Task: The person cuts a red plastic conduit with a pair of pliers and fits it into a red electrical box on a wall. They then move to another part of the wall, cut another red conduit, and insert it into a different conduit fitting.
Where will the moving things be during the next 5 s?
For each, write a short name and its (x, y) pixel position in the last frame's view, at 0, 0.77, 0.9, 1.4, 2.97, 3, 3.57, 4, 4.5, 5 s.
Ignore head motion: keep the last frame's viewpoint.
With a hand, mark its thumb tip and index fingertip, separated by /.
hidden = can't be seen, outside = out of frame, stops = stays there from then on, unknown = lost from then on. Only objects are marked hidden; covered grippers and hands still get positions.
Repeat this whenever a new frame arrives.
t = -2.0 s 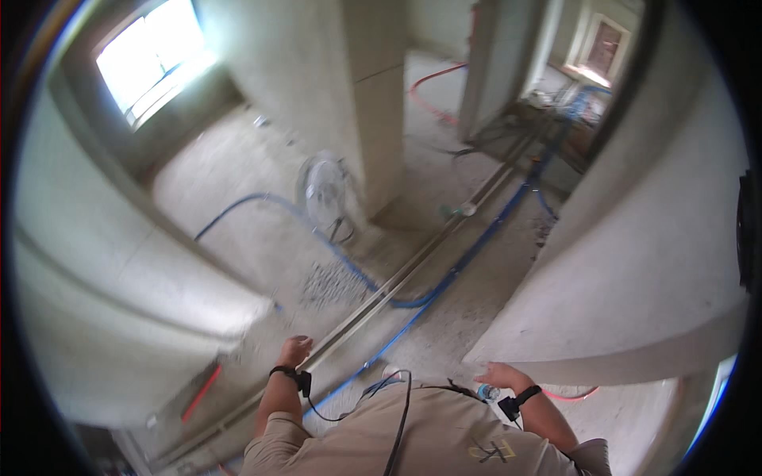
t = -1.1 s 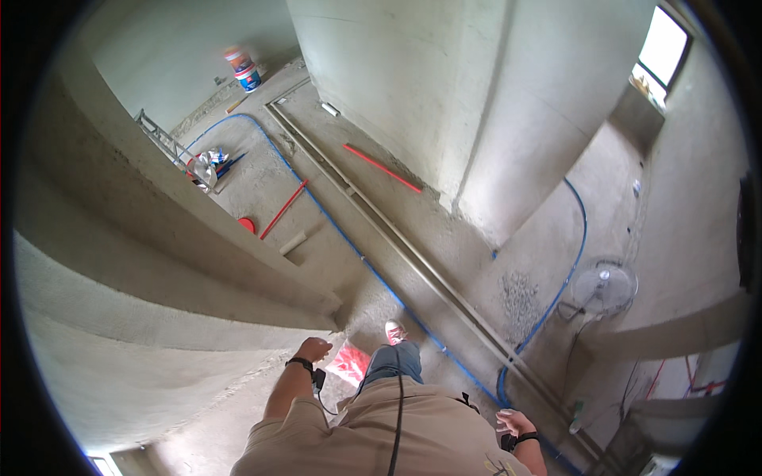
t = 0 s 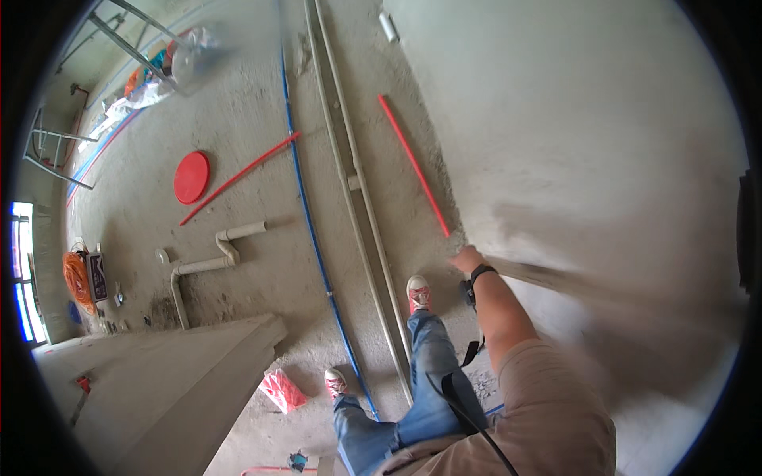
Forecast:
red plastic conduit: (417, 164) (411, 167) (410, 182) (400, 201) (342, 444) (345, 447) (357, 455) (330, 465) outside (182, 443)
metal floor fan: (537, 435) (537, 435) (537, 435) (537, 435) (544, 407) (543, 407) (549, 406) (509, 435) (422, 462) outside
left hand: (277, 452)/(281, 459) outside outside outside (558, 426)/(559, 425) (557, 426)/(559, 424) (569, 408)/(565, 412) (532, 440)/(532, 442) (452, 472)/(457, 467) outside
right hand: (449, 261)/(460, 256) (433, 247)/(437, 238) (429, 261)/(438, 246) (423, 238)/(428, 236) outside outside outside outside outside/(231, 471) (171, 453)/(164, 445)

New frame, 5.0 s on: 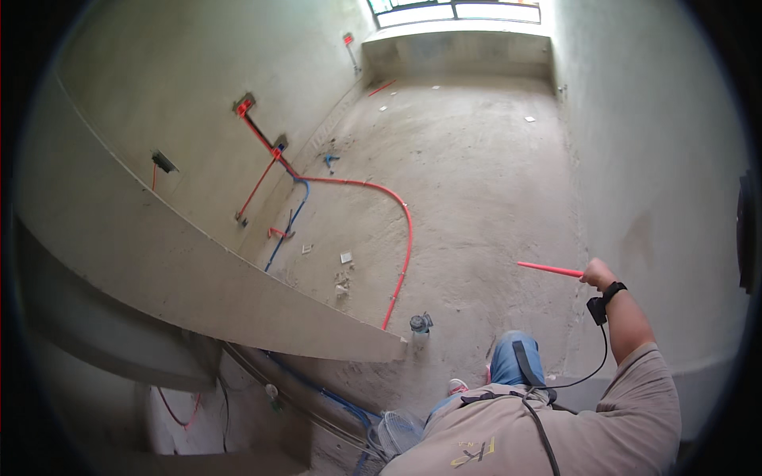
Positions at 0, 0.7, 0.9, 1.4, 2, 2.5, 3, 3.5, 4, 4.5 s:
red plastic conduit: (552, 269) (485, 172) (471, 166) (464, 135) (455, 127) (448, 157) (452, 138) (444, 163) (450, 172) (473, 132)
metal floor fan: (399, 436) (471, 349) (487, 317) (498, 265) (525, 262) (533, 290) (538, 312) (541, 314) (522, 285) (535, 288)
left hand: (380, 442)/(379, 443) (474, 384)/(472, 396) (497, 355)/(498, 367) (525, 286)/(530, 293) (553, 282)/(558, 282) (551, 290)/(558, 307) (547, 339)/(555, 361) (559, 348)/(566, 364) (545, 298)/(557, 324) (559, 318)/(576, 339)
right hand: (579, 282)/(588, 280) (519, 158)/(521, 157) (500, 142)/(501, 144) (477, 104)/(480, 104) (458, 94)/(457, 91) (454, 116)/(453, 117) (460, 96)/(459, 94) (444, 120)/(445, 117) (455, 128)/(456, 127) (482, 99)/(486, 98)

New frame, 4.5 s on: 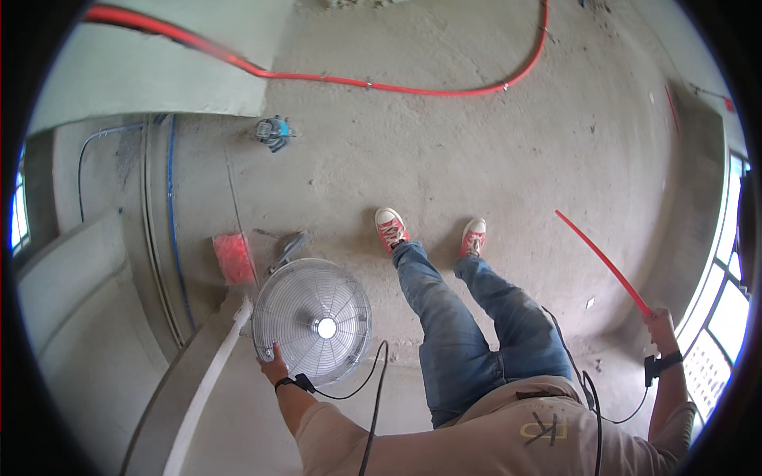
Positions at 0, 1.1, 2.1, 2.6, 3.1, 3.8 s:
red plastic conduit: (607, 263) (708, 222) hidden hidden hidden hidden
left hand: (277, 343)/(256, 357) (405, 35)/(385, 34) unknown
right hand: (646, 315)/(643, 321) (729, 281)/(723, 283) unknown

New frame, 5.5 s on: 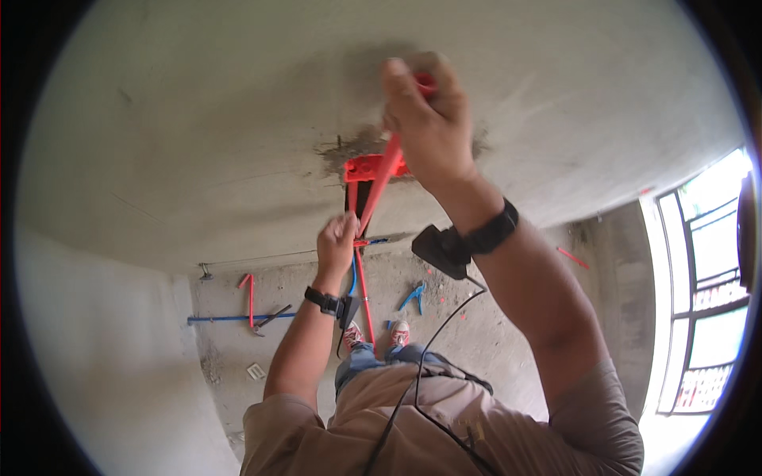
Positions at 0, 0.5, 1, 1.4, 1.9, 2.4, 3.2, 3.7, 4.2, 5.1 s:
red plastic conduit: (383, 175) (342, 173) (383, 184) (378, 182) (363, 208) (356, 181) (377, 162) (372, 177) (364, 183) (361, 232)
blue pipe-cutting pliers: (414, 296) (414, 296) (414, 296) (414, 296) (415, 290) (422, 286) (478, 254) (415, 210) (391, 210) (360, 192)
left hand: (354, 218)/(356, 219) (365, 266)/(362, 266) (370, 209)/(361, 202) (384, 186)/(373, 172) (369, 184)/(352, 171) (361, 178)/(342, 169) (384, 177)/(373, 165) (380, 188)/(369, 173) (373, 188)/(365, 177) (365, 195)/(347, 189)
right hand: (381, 71)/(380, 81) (426, 51)/(419, 106) (413, 53)/(410, 73) (445, 275)/(452, 266) (405, 299)/(411, 299) (413, 277)/(418, 275) (478, 270)/(490, 249) (443, 228)/(454, 200) (422, 231)/(429, 205) (421, 200)/(420, 190)

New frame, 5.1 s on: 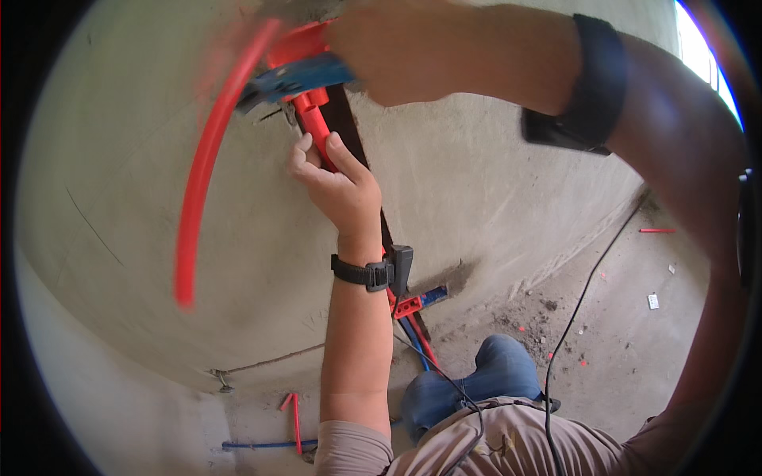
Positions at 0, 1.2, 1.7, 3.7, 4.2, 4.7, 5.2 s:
red plastic conduit: (360, 214) (368, 205) (361, 218) (353, 238) (356, 230) (371, 230) (361, 222)
blue pipe-cutting pliers: (298, 80) (519, 215) (374, 101) (344, 115) (353, 113) (365, 117) (442, 109)
left hand: (337, 137)/(307, 135) (329, 117)/(320, 119) (326, 130)/(333, 137) (347, 159)/(336, 166) (359, 156)/(349, 166) (364, 130)/(356, 141) (331, 121)/(310, 106)
right hand: (395, 64)/(390, 60) (534, 250)/(536, 221) (433, 125)/(429, 91) (412, 107)/(376, 81) (430, 101)/(409, 85) (444, 126)/(436, 95) (492, 156)/(501, 130)

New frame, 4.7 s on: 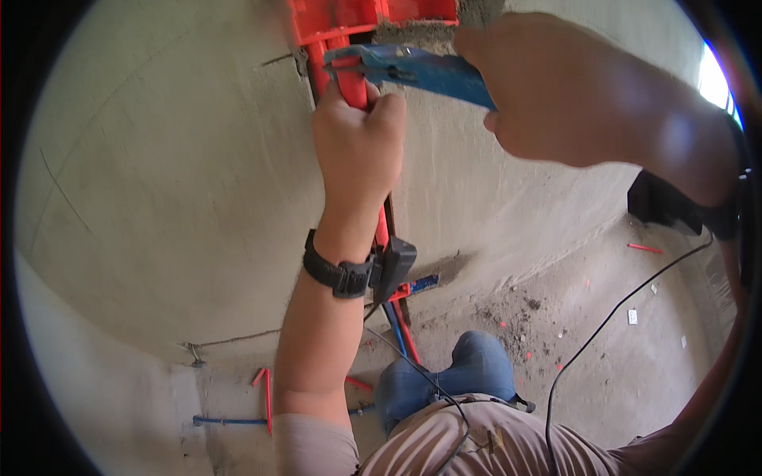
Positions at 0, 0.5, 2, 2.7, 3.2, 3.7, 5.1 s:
red plastic conduit: (379, 214) (368, 203) (366, 167) (354, 163) (348, 165) (355, 163) (356, 163)
blue pipe-cutting pliers: (417, 71) (478, 86) hidden hidden hidden hidden hidden
left hand: (385, 95)/(375, 106) (348, 78)/(323, 59) (341, 91)/(336, 110) (334, 75)/(325, 120) (334, 75)/(316, 118) (343, 71)/(322, 116) (332, 62)/(333, 24)
right hand: (494, 106)/(490, 68) (525, 150)/(538, 123) (360, 184)/(358, 168) (344, 175)/(353, 190) (337, 176)/(348, 180) (344, 173)/(355, 172) (346, 197)/(356, 186)

